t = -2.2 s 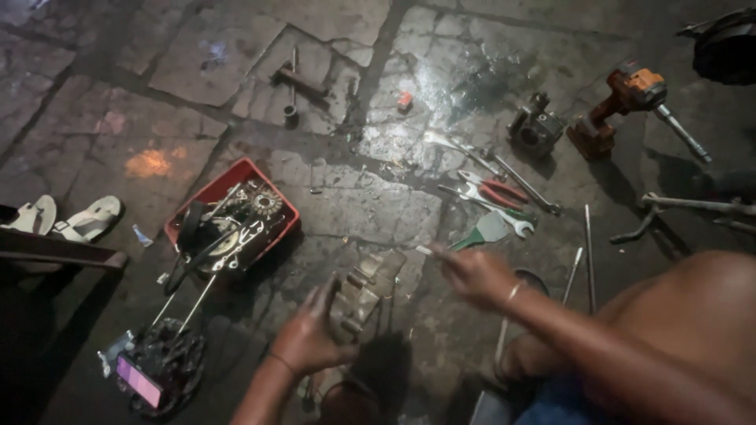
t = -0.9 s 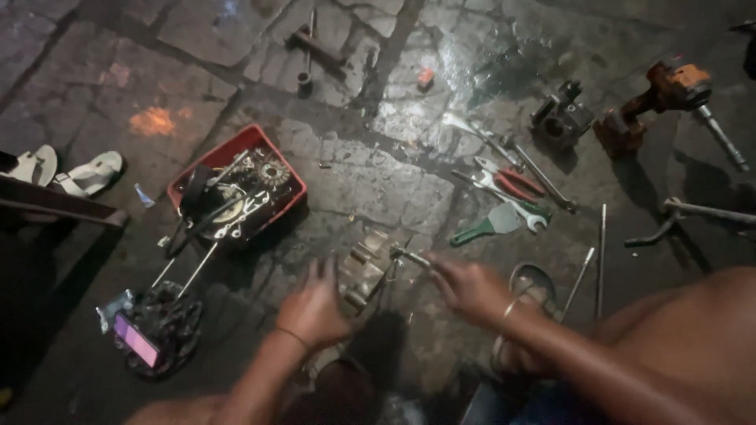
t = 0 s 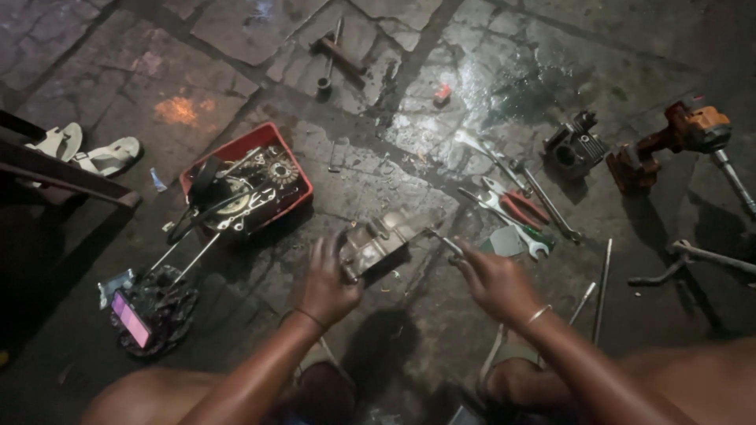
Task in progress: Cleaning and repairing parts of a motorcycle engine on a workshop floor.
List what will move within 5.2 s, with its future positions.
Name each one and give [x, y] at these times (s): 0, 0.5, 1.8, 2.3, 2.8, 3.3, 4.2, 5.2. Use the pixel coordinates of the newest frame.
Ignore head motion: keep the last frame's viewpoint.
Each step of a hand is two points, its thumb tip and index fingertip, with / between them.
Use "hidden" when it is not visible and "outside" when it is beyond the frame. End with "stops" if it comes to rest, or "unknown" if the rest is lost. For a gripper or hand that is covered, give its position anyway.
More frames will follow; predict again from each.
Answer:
metal crankcase half with two studs: [378, 244] [366, 265] [373, 265] [370, 263] [373, 262] [375, 261] [378, 252] [372, 252]
small wire brush: [450, 244] [471, 258] [397, 274] [421, 261] [462, 230] [412, 256] [406, 252] [420, 239]
left hand: [361, 278]/[343, 229] [334, 311]/[329, 263] [362, 307]/[344, 273] [357, 301]/[342, 264] [357, 299]/[342, 263] [357, 297]/[346, 259] [373, 288]/[348, 251] [364, 295]/[358, 284]
right hand: [458, 268]/[453, 245] [486, 282]/[479, 252] [416, 282]/[401, 266] [440, 280]/[432, 267] [459, 249]/[457, 243] [422, 267]/[420, 253] [406, 270]/[406, 244] [409, 253]/[414, 231]

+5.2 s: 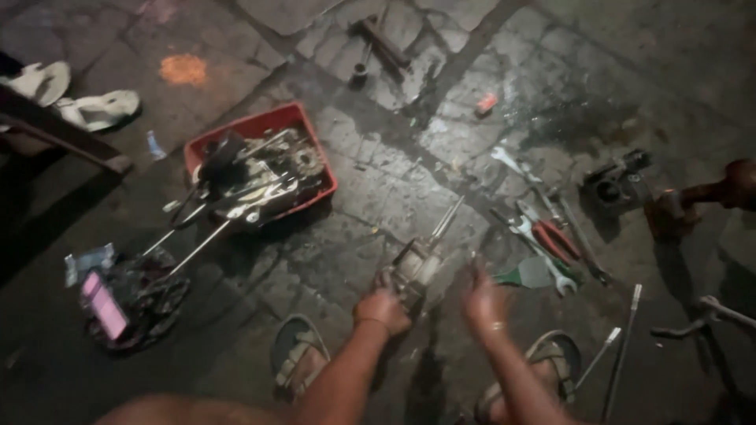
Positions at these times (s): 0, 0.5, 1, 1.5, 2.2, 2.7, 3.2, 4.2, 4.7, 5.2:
small wire brush: [476, 266] [459, 282] [455, 275] [494, 277] [457, 275] [462, 280] [492, 293] [462, 279] [452, 274] [448, 264]
left hand: [401, 316]/[391, 302] [382, 315]/[379, 266] [394, 304]/[374, 256] [386, 304]/[374, 260] [395, 303]/[381, 261] [394, 305]/[380, 261] [387, 302]/[380, 261] [394, 282]/[387, 261] [409, 276]/[405, 250] [413, 300]/[406, 251]
right hand: [461, 279]/[469, 255] [473, 312]/[476, 288] [473, 289]/[469, 288] [500, 285]/[506, 297] [467, 286]/[466, 273] [472, 296]/[475, 290] [498, 311]/[496, 308] unknown

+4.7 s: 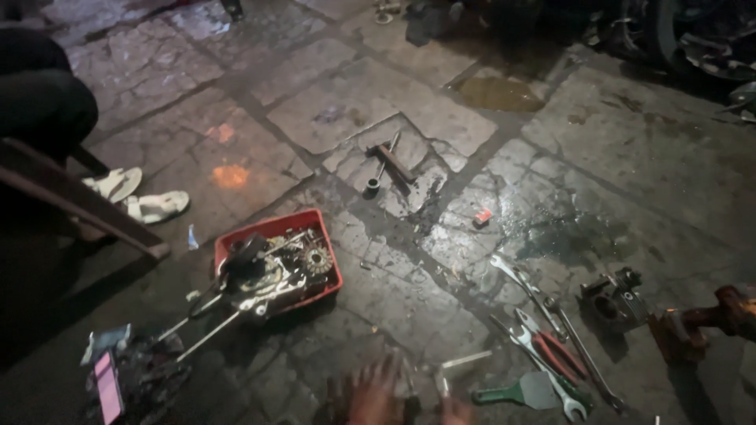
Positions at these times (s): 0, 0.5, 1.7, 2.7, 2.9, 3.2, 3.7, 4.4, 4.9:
metal crankcase half with two studs: [409, 387] [401, 379] [405, 372] [400, 372] [399, 380] [398, 384] [402, 388] [392, 424] [397, 405]
small wire brush: [445, 387] [438, 374] [441, 396] [454, 395] [440, 391] [453, 379] [448, 382] outside [448, 390]
left hand: [398, 384]/[395, 355] [398, 411]/[394, 355] [392, 407]/[393, 348] [390, 406]/[388, 348] [388, 409]/[385, 353] [384, 418]/[388, 357] [387, 421]/[387, 366] outside outside/[386, 372]
right hand: [442, 400]/[440, 408] [440, 383]/[438, 389] [440, 419]/[446, 408] [452, 410]/[447, 412] [442, 405]/[443, 419] [449, 379]/[454, 388] [455, 398]/[464, 400] outside outside/[455, 395]

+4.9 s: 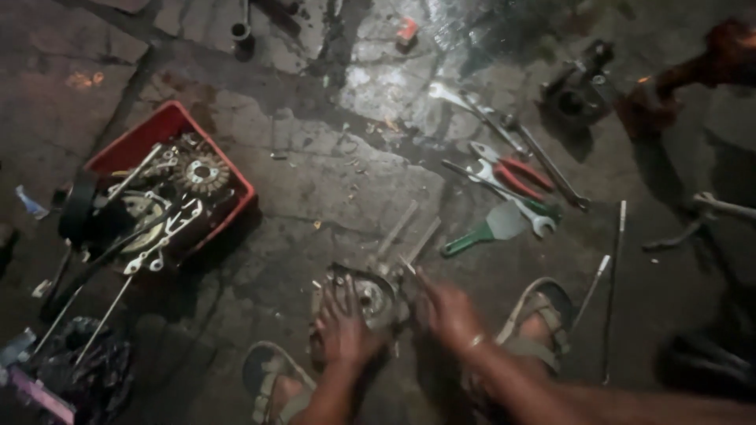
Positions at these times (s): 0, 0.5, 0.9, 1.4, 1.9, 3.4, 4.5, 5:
metal crankcase half with two studs: [364, 302] [364, 292] [365, 292] [359, 286] [361, 298] [358, 308] [356, 300] [357, 296]
small wire brush: [411, 269] [459, 311] [411, 274] [451, 296] [421, 300] [402, 286] [406, 290] [429, 294]
left hand: [394, 329]/[342, 276] [391, 317]/[347, 270] [397, 311]/[348, 272] [383, 309]/[349, 269] [392, 320]/[345, 276] [391, 329]/[341, 285] [384, 330]/[340, 278] [388, 318]/[344, 276]
right hand: [430, 299]/[419, 272] [477, 330]/[471, 334] [435, 303]/[415, 267] [481, 328]/[477, 321] [434, 327]/[431, 309] [416, 317]/[420, 305] [432, 325]/[417, 289] [459, 323]/[455, 306]

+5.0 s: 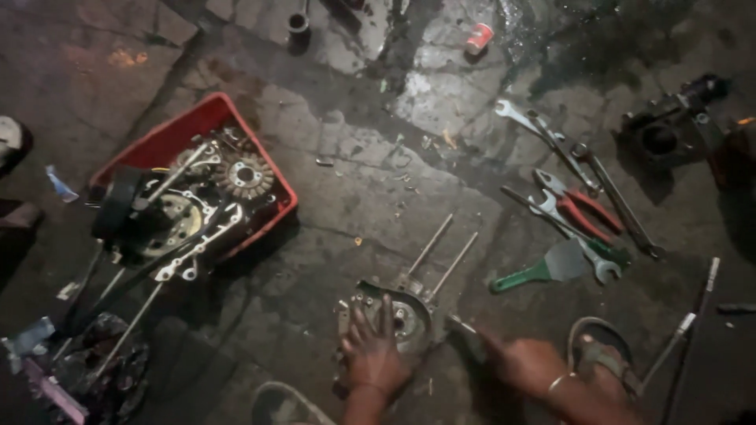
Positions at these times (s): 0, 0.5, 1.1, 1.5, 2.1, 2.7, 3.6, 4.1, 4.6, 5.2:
metal crankcase half with two studs: [392, 321] [390, 316] [398, 313] [399, 313] [398, 305] [397, 316] [395, 310] [396, 303] [397, 311] [393, 307]
small wire brush: [465, 327] [427, 262] [445, 263] [524, 302] [443, 266] [430, 272] [478, 301] [435, 271] [426, 263] [402, 271]
left hand: [422, 350]/[381, 297] [429, 344]/[384, 289] [432, 344]/[388, 289] [420, 344]/[389, 287] [431, 340]/[383, 281] [430, 350]/[384, 286] [430, 344]/[388, 285] [432, 339]/[388, 281] [435, 343]/[385, 284] [426, 336]/[376, 284]
right hand: [495, 365]/[492, 345] [442, 291]/[431, 261] [477, 288]/[457, 256] [544, 321]/[532, 309] [477, 302]/[443, 265] [462, 297]/[430, 263] [518, 314]/[492, 298] [466, 307]/[443, 266] [458, 295]/[432, 256] [445, 297]/[404, 264]

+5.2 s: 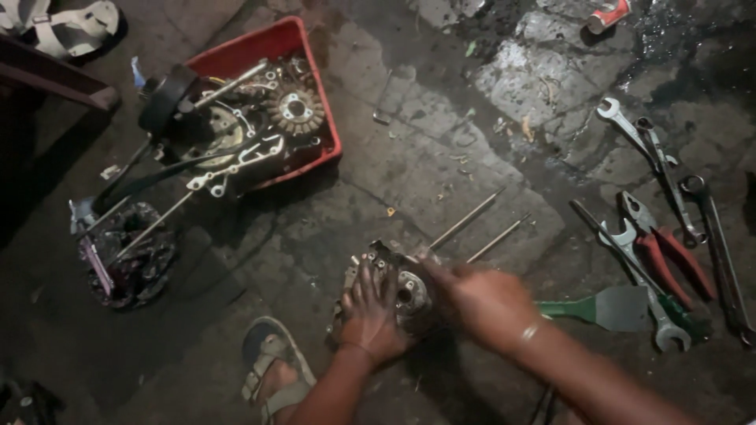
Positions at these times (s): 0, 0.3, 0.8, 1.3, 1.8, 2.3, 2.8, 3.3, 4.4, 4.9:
metal crankcase half with two studs: [396, 290] [401, 289] [408, 287] [400, 289] [399, 297] [387, 305] [386, 299] [408, 284] stops
small wire brush: [413, 260] [472, 321] [489, 308] [438, 257] [449, 294] [411, 287] hidden hidden [435, 260] [451, 312]
left hand: [420, 330]/[386, 263] [427, 330]/[386, 263] [424, 322]/[393, 257] [428, 326]/[391, 258] [419, 329]/[383, 266] [386, 351]/[345, 296] [378, 342]/[343, 300] [382, 311]/[363, 289] [397, 327]/[363, 283] [394, 324]/[364, 282]
right hand: [450, 301]/[418, 254] [520, 364]/[486, 313] [509, 348]/[497, 300] [454, 303]/[448, 256] [470, 329]/[461, 282] [421, 324]/[413, 291] [415, 364]/[413, 358] [407, 311]/[404, 289] [453, 286]/[444, 268] [459, 328]/[463, 322]

